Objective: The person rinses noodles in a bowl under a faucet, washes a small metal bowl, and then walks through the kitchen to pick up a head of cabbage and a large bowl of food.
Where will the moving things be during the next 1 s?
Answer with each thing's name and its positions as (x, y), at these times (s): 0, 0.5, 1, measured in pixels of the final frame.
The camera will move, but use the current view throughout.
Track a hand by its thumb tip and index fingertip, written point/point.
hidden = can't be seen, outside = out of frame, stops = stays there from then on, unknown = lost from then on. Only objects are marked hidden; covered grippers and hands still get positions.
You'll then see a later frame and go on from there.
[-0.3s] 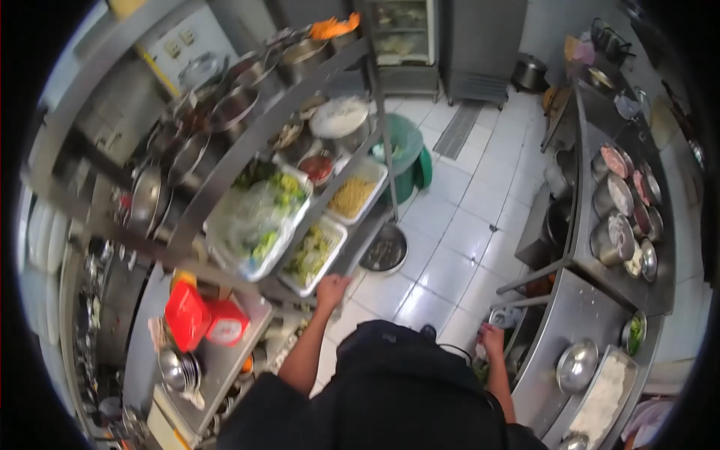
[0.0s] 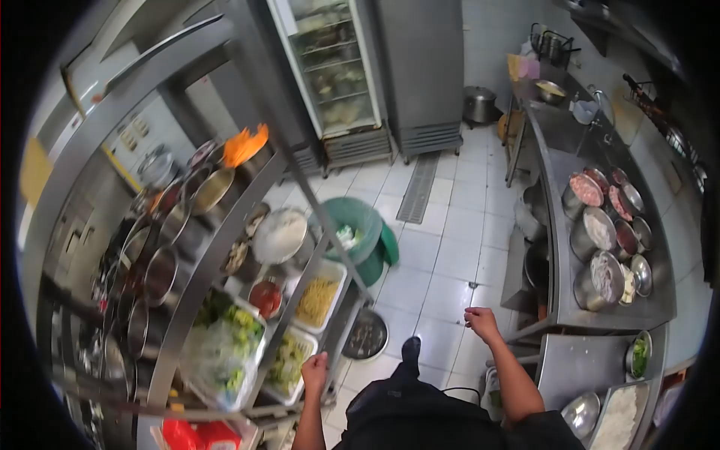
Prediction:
left hand: (324, 350)/(326, 354) (418, 188)/(416, 190) (406, 155)/(404, 160)
right hand: (466, 310)/(465, 306) (511, 275)/(508, 275) (508, 169)/(507, 167)

